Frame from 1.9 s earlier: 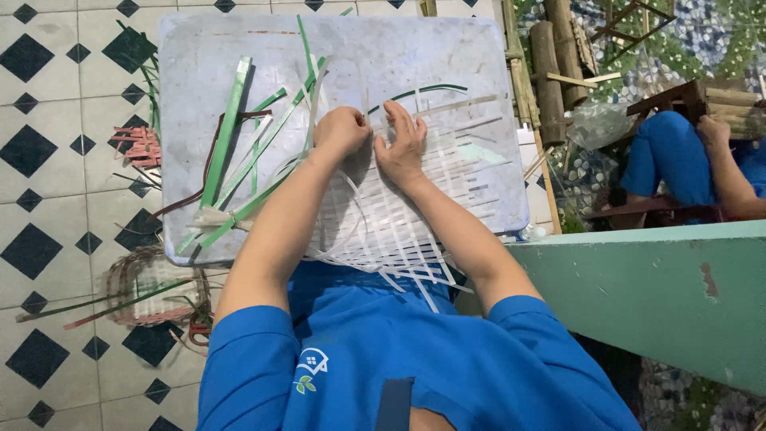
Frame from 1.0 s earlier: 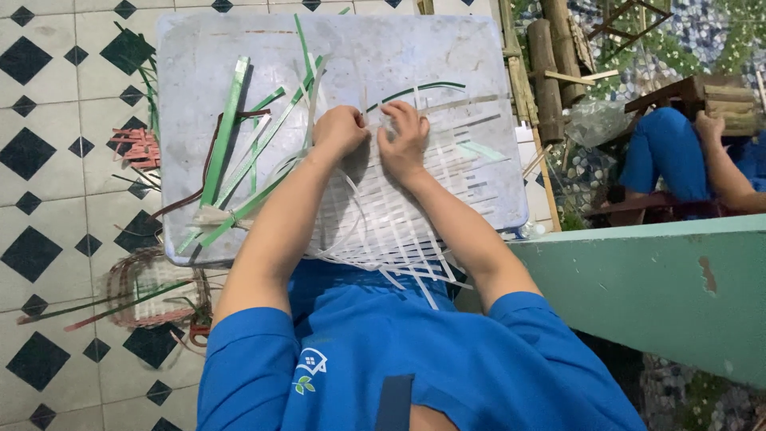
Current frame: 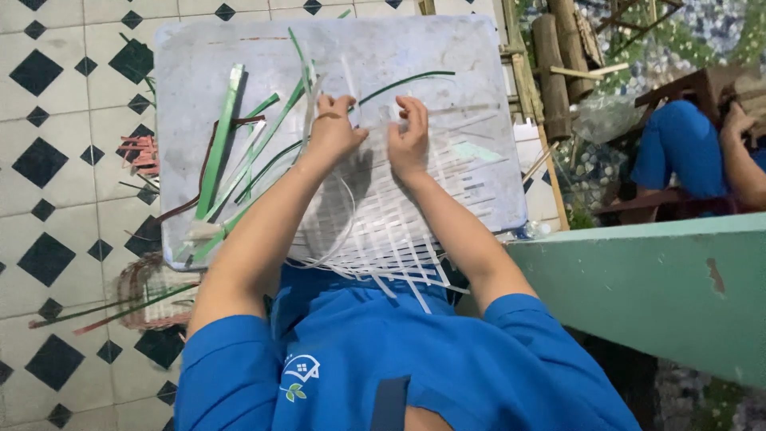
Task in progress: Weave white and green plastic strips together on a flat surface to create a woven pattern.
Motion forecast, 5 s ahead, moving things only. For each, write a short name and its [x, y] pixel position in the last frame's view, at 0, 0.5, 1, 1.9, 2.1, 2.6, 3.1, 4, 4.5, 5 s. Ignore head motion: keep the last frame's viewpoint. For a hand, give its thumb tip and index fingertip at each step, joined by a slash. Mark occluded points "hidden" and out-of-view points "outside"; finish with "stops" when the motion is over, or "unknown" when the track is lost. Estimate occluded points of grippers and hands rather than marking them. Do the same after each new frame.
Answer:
translucent white plastic strip: [395, 121] [416, 117] [400, 118] [406, 111] [406, 111] [414, 111] [417, 108] stops
left hand: [363, 131]/[351, 105] [397, 115]/[403, 98] [395, 117]/[394, 110] [400, 108]/[399, 102] [399, 110]/[400, 99] [401, 120]/[403, 108] [398, 119]/[402, 106] [403, 108]/[404, 102] stops
right hand: [397, 127]/[397, 98] [417, 121]/[416, 98] [419, 125]/[403, 120] [418, 123]/[412, 117] [417, 121]/[413, 116] [430, 115]/[428, 106] [438, 105]/[473, 87] [439, 101]/[460, 82] [431, 106]/[452, 82] [435, 104]/[482, 80]

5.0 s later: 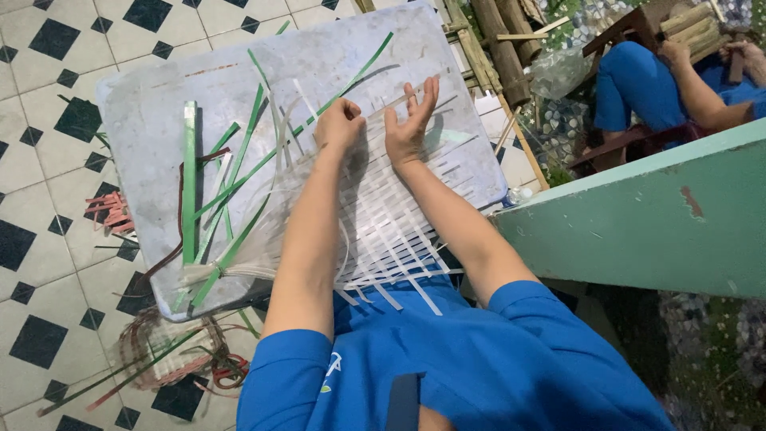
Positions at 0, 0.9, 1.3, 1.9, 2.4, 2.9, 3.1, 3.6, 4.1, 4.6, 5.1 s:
right hand: [388, 110]/[427, 79] [405, 103]/[402, 92] [374, 121]/[372, 89] [382, 113]/[384, 84] [387, 116]/[381, 90] [380, 117]/[370, 103] [386, 116]/[376, 97] [379, 115]/[370, 100] [378, 119]/[376, 115] [375, 120]/[369, 115] [374, 118]/[367, 115]

